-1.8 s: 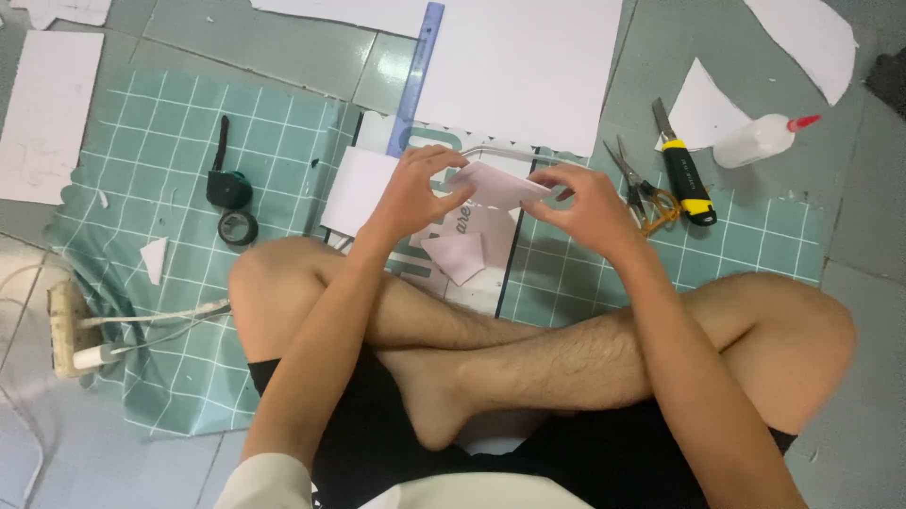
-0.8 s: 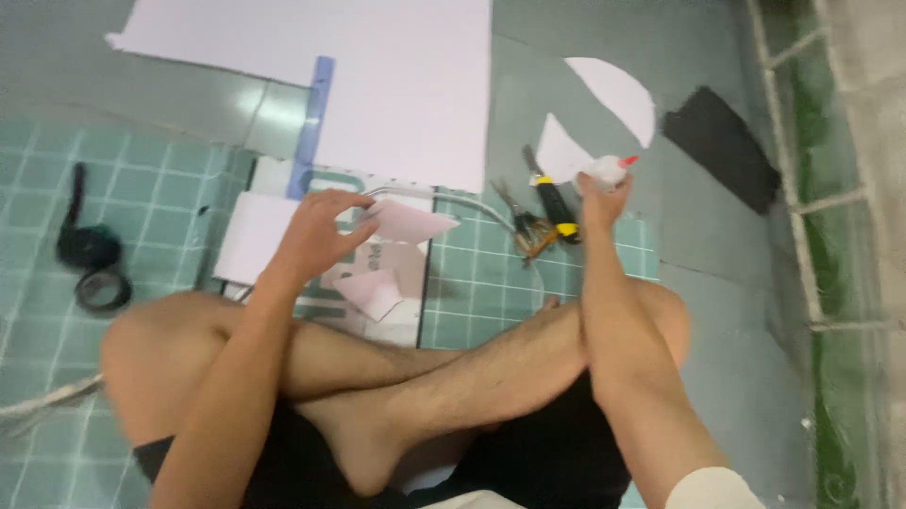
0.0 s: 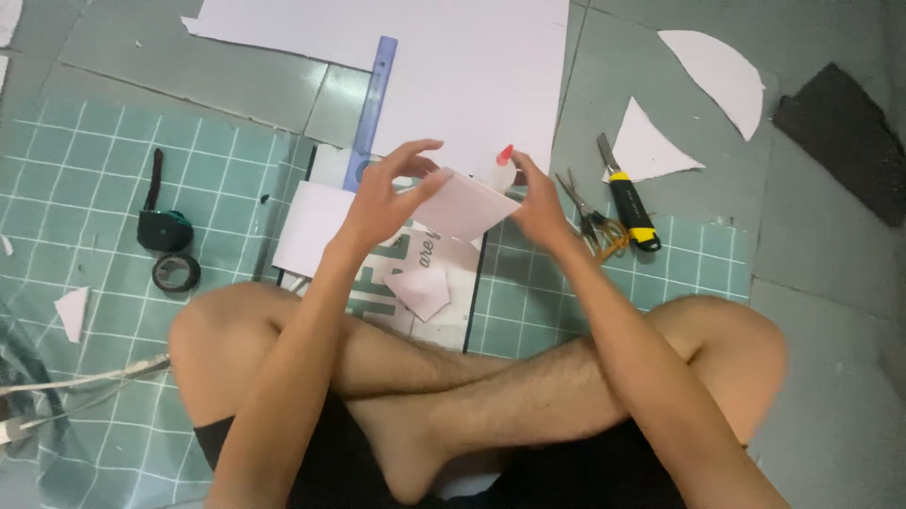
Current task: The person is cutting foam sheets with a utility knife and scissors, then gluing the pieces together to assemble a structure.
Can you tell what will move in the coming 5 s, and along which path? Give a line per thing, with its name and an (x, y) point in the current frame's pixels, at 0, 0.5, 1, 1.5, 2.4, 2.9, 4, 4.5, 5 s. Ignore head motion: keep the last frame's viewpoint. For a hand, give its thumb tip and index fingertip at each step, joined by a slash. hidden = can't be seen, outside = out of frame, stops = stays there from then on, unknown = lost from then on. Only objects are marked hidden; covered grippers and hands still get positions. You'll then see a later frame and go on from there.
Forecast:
glue bottle: (498, 175) (496, 180) (500, 182) (501, 180) (506, 274) (480, 270) (474, 263) (545, 263) (605, 226)
red glue bottle cap: (504, 154) (496, 159) (478, 138) (420, 150) (332, 169) stops
angled white foam assembly: (463, 206) (466, 210) (463, 208) (467, 205) (485, 205) (491, 213) (491, 211) (480, 209) (472, 208)
left hand: (450, 178)/(443, 146) (487, 163)/(487, 154) (485, 118)/(466, 135) (387, 199)/(388, 158) (434, 214)/(440, 197) (444, 210)/(450, 193) (442, 213)/(450, 196) (431, 217)/(438, 198) (426, 217)/(429, 203)
right hand: (488, 201)/(505, 155) (484, 208)/(497, 162) (488, 208)/(502, 163) (493, 210)/(508, 163) (493, 294)/(511, 249) (464, 283)/(491, 256) (453, 269)/(490, 257) (525, 274)/(552, 234) (585, 228)/(627, 199)

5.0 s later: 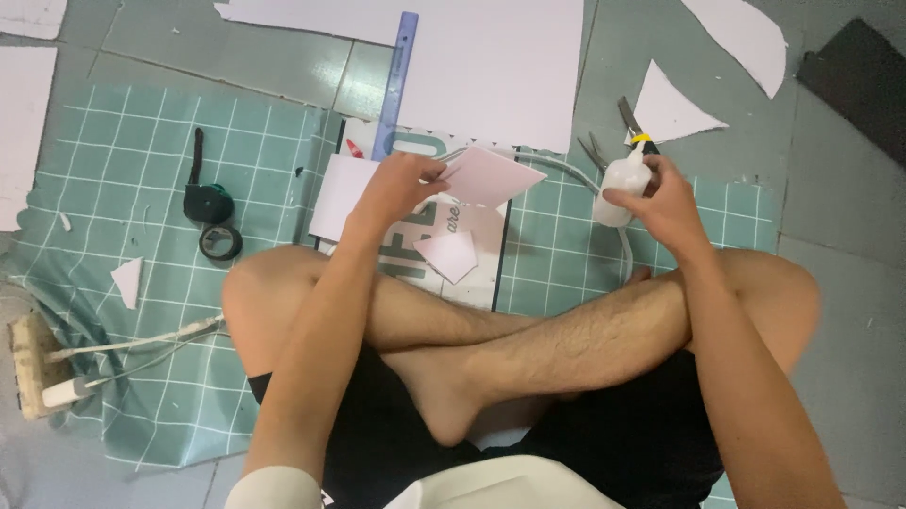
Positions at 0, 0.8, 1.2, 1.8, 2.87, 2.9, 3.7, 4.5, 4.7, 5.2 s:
glue bottle: (621, 188) (624, 169) (627, 172) (631, 173) (633, 174) (633, 174) (650, 156) (627, 135) stops
right hand: (602, 191)/(641, 162) (603, 170)/(654, 142) (603, 172)/(652, 147) (602, 176)/(650, 148) (602, 178)/(648, 152) (602, 179)/(647, 152) (623, 157)/(677, 136) (640, 164)/(700, 145) (555, 182)/(564, 146) (514, 193)/(499, 166)

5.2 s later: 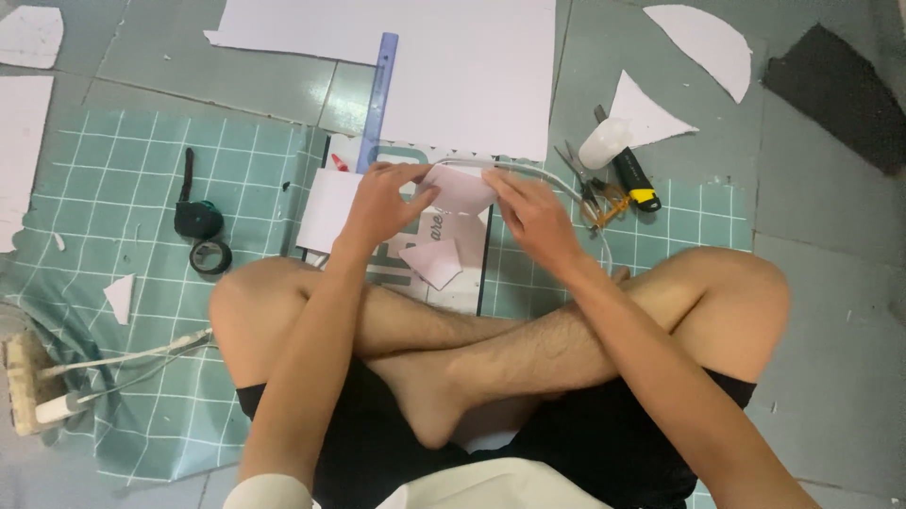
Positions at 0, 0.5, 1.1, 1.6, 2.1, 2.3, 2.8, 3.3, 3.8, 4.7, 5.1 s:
left hand: (434, 193)/(429, 169) (437, 161)/(442, 158) stops

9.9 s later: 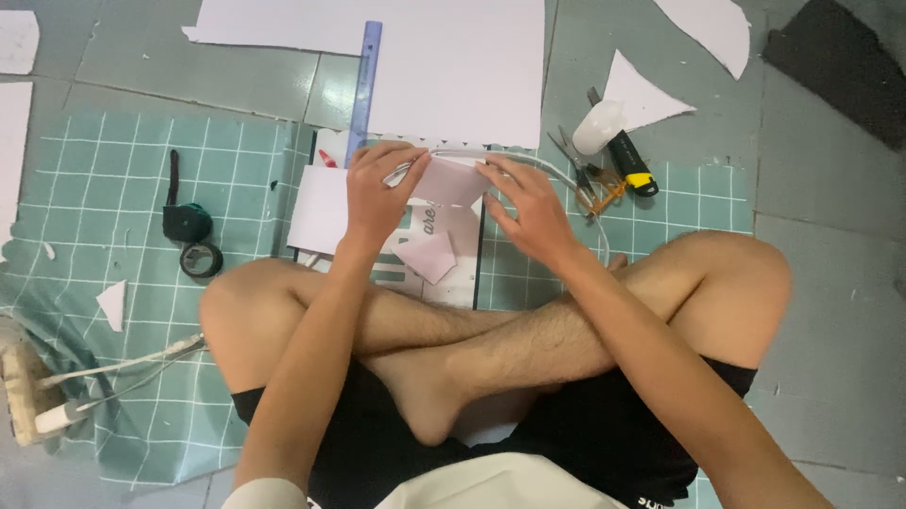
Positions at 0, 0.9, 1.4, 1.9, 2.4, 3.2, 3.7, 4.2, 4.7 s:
left hand: (429, 155)/(426, 150) (425, 157)/(422, 153) (418, 150)/(419, 140) (423, 150)/(425, 148) (436, 156)/(419, 160) (418, 147)/(414, 155) (398, 139)/(404, 146) (404, 141)/(408, 144) (367, 140)/(374, 141)
right hand: (487, 194)/(475, 165) (504, 185)/(482, 159) (502, 185)/(485, 160) (500, 185)/(488, 163) (496, 187)/(487, 173) (491, 193)/(482, 173) (494, 192)/(488, 165) (495, 190)/(488, 163) (490, 192)/(496, 147)

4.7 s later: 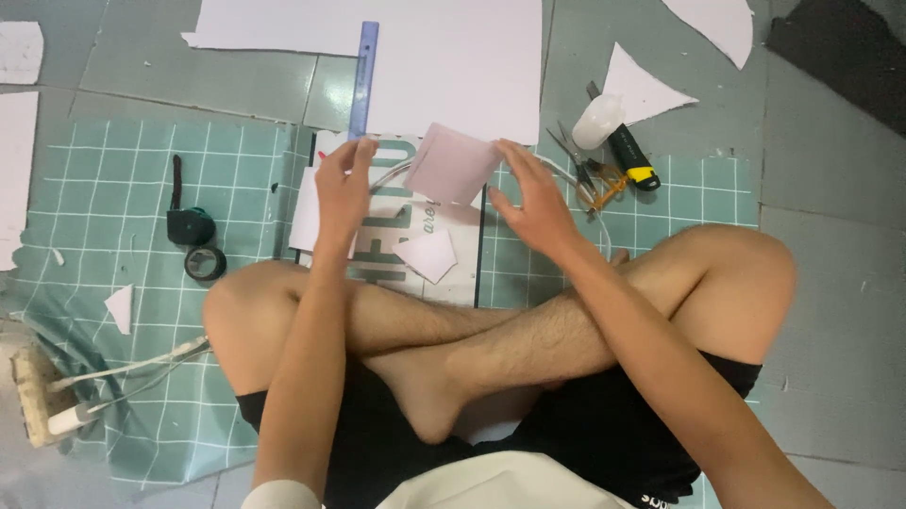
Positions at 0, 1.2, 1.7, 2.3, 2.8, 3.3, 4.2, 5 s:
red glue bottle cap: (323, 156) (323, 156) (323, 156) (323, 156) (323, 156) (323, 156) (547, 244) (548, 184)
rectangular white foam piece: (306, 211) (306, 211) (306, 211) (306, 211) (306, 211) (329, 216) (466, 165) (338, 189)
left hand: (367, 139)/(374, 140) (405, 220)/(402, 216) (410, 229)/(410, 221) (434, 230)/(434, 231) (467, 240)/(462, 234) (382, 218)/(330, 165) (423, 183)/(384, 147) (302, 196)/(284, 189)
right hand: (490, 190)/(495, 144) (487, 217)/(488, 200) (489, 221)/(491, 207) (478, 222)/(476, 215) (471, 233)/(471, 232) (500, 190)/(508, 182) (507, 172)/(508, 176) (532, 199)/(540, 205)

